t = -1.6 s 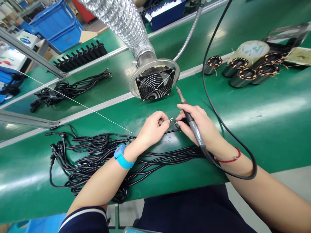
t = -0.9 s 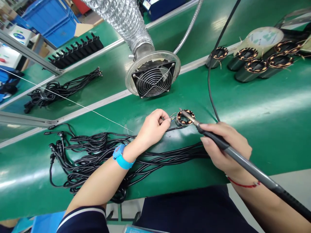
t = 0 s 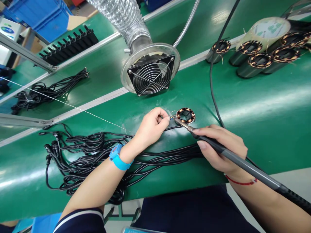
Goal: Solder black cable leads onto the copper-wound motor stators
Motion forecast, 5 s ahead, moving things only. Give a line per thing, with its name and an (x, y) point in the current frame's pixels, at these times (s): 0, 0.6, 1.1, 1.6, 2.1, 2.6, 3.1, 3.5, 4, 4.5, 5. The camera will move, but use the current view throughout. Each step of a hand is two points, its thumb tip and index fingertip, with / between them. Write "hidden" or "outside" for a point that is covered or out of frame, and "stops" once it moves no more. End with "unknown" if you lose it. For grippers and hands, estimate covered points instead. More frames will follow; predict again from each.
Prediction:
soldering iron: (232, 157) (231, 151) (200, 127) (194, 126) (196, 126) (202, 127) (244, 170) (245, 172) (243, 176) (242, 176) (235, 145)
thin solder wire: (83, 111) (83, 109) (81, 109) (79, 110) (81, 109) (83, 105) (93, 109) (97, 111) (97, 113) (98, 114) (95, 113)
left hand: (167, 119)/(167, 121) (168, 119)/(167, 120) (168, 119)/(167, 120) (172, 119)/(170, 122) (169, 121)/(172, 125) (169, 121)/(171, 124) (169, 124)/(172, 127) stops
right hand: (198, 138)/(193, 132) (198, 135)/(194, 124) (182, 122)/(180, 105) (180, 121)/(177, 106) (181, 121)/(178, 106) (186, 119)/(184, 104) (208, 148)/(206, 143) (209, 150)/(207, 145) (206, 152)/(204, 148) (204, 152)/(202, 148) (201, 130)/(199, 114)

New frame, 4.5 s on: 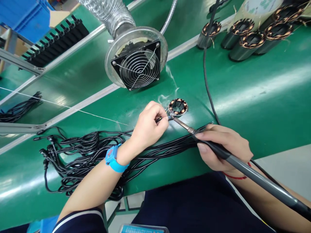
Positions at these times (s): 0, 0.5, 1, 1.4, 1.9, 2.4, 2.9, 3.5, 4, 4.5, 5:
soldering iron: (233, 161) (225, 130) (190, 112) (184, 112) (188, 115) (197, 102) (192, 110) (225, 91) (273, 38) (207, 109) (185, 120)
copper-wound motor stator: (178, 107) (178, 107) (174, 107) (174, 108) (177, 110) (169, 107) (135, 97) (137, 101) stops
copper-wound motor stator: (247, 46) (247, 46) (247, 46) (247, 46) (247, 46) (247, 46) (247, 46) (247, 46) (248, 43) (179, 112) (174, 119)
black power cable: (160, 119) (160, 119) (169, 119) (161, 122) (165, 123) (151, 126) (159, 116) (123, 107) stops
black power cable: hidden hidden hidden hidden hidden hidden hidden (165, 112) (165, 112) (165, 112) (165, 130)
thin solder wire: (84, 113) (80, 111) (72, 108) (59, 115) (64, 113) (61, 98) (46, 107) (72, 104) (78, 110) (50, 112) (57, 108)
left hand: (162, 118)/(164, 121) (162, 118)/(165, 120) (163, 118)/(164, 119) (163, 112)/(156, 116) (169, 110)/(165, 115) (146, 99)/(150, 105) (140, 94)/(144, 95) (157, 113)/(157, 119) (161, 127)/(160, 129) (155, 104)/(156, 111) (164, 128)/(164, 132)
right hand: (196, 141)/(193, 137) (191, 119)/(187, 102) (177, 112)/(167, 101) (174, 114)/(165, 102) (174, 113)/(167, 102) (181, 102)/(177, 86) (177, 109)/(171, 98) (210, 89)/(201, 77) (251, 46)/(249, 38) (194, 111)/(187, 108) (175, 125)/(168, 112)

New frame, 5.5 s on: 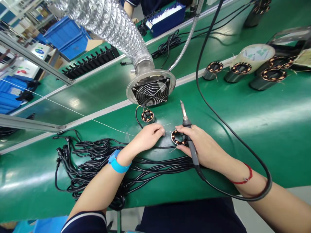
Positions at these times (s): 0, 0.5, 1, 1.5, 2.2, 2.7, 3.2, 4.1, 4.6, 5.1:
soldering iron: (190, 140) (194, 137) (194, 135) (192, 137) (221, 134) (207, 137) (203, 138) (199, 144) (212, 135) (222, 155)
copper-wound motor stator: (179, 138) (183, 135) (183, 132) (182, 132) (188, 129) (184, 129) stops
black power cable: (163, 147) (163, 147) (168, 145) (169, 146) (175, 137) (172, 141) (174, 138) (175, 144) (165, 136) (166, 135)
thin solder wire: (87, 118) (88, 118) (90, 118) (92, 120) (94, 120) (91, 117) (93, 118) (93, 125) (90, 120) (95, 123)
left hand: (163, 128)/(164, 134) (176, 134)/(172, 136) (177, 139)/(179, 142) (179, 133)/(175, 137) (174, 142)/(169, 141) (172, 139)/(167, 142) (173, 135)/(171, 138) (181, 141)/(174, 144) (171, 133)/(168, 135) (171, 132)/(168, 134)
right hand: (178, 143)/(175, 131) (179, 139)/(180, 126) (180, 137)/(181, 123) (181, 137)/(178, 125) (196, 134)/(199, 117) (181, 135)/(188, 118) (179, 136)/(186, 120) (179, 140)/(182, 127) (195, 124)/(195, 110) (201, 147)/(196, 142)

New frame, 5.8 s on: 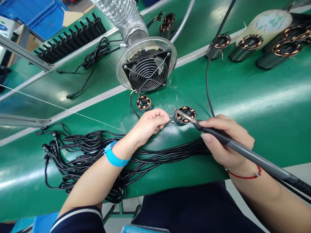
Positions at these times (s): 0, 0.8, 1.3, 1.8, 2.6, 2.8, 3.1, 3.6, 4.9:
soldering iron: (229, 142) (191, 122) (195, 121) (199, 120) (232, 146) (237, 152) (235, 151) (236, 152) (194, 125)
black power cable: (165, 122) (168, 116) (171, 120) (161, 120) (160, 120) (160, 120) (160, 119) (160, 118) (171, 119)
thin solder wire: (80, 115) (69, 107) (75, 103) (76, 103) (80, 104) (82, 109) (84, 108) (87, 108) (83, 102)
right hand: (200, 133)/(196, 125) (177, 118)/(169, 105) (177, 118)/(174, 102) (180, 119)/(173, 102) (202, 133)/(204, 127) (205, 137)/(206, 134) (203, 139)/(204, 135) (204, 137)/(206, 134) (177, 119)/(174, 104)

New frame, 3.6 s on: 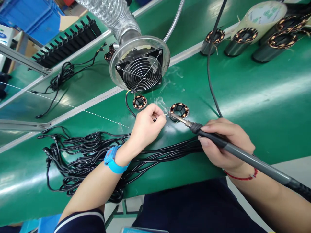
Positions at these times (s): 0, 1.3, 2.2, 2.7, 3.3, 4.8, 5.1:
soldering iron: (229, 148) (189, 122) (190, 121) (198, 118) (191, 117) (230, 154) (229, 154)
black power cable: (155, 117) (165, 118) (167, 119) (170, 119) (156, 118) (162, 120) (162, 120)
thin solder wire: (82, 110) (78, 104) (83, 87) (83, 98) (78, 108) (92, 115) (92, 115)
left hand: (162, 117)/(161, 118) (165, 115)/(165, 119) (163, 118)/(169, 117) (166, 118)/(170, 121) (161, 118)/(163, 120) (165, 121)/(166, 123) (165, 121)/(167, 123)
right hand: (198, 134)/(199, 131) (172, 117)/(168, 102) (174, 119)/(171, 102) (175, 117)/(174, 100) (177, 113)/(171, 99) (199, 140)/(199, 135) (199, 141)/(199, 136)

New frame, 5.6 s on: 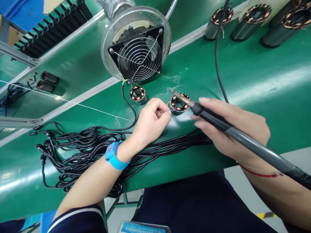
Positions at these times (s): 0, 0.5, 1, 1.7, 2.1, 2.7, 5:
soldering iron: (228, 129) (197, 108) (191, 111) (188, 112) (218, 100) (212, 115) (214, 102)
copper-wound motor stator: (138, 95) (138, 95) (138, 95) (138, 95) (138, 95) (100, 80) (68, 59)
copper-wound motor stator: (179, 104) (176, 104) (178, 110) (179, 109) (144, 109) (108, 86) (79, 64)
black power cable: (133, 111) (133, 111) (133, 111) (133, 111) (133, 111) (111, 115) outside
black power cable: (160, 113) (156, 111) (173, 106) (174, 109) (118, 132) (109, 99) (31, 65)
thin solder wire: (82, 106) (70, 102) (61, 103) (62, 111) (54, 95) (11, 93) (18, 122)
left hand: (166, 114)/(167, 115) (166, 112)/(165, 109) (169, 109)/(159, 111) (175, 112)/(171, 121) (133, 97)/(133, 97) (103, 83)/(104, 83) (92, 115)/(97, 125)
right hand: (195, 119)/(193, 101) (179, 106)/(168, 90) (174, 115)/(167, 95) (174, 106)/(168, 94) (194, 95)/(189, 79) (188, 104)/(178, 94) (190, 104)/(184, 94)

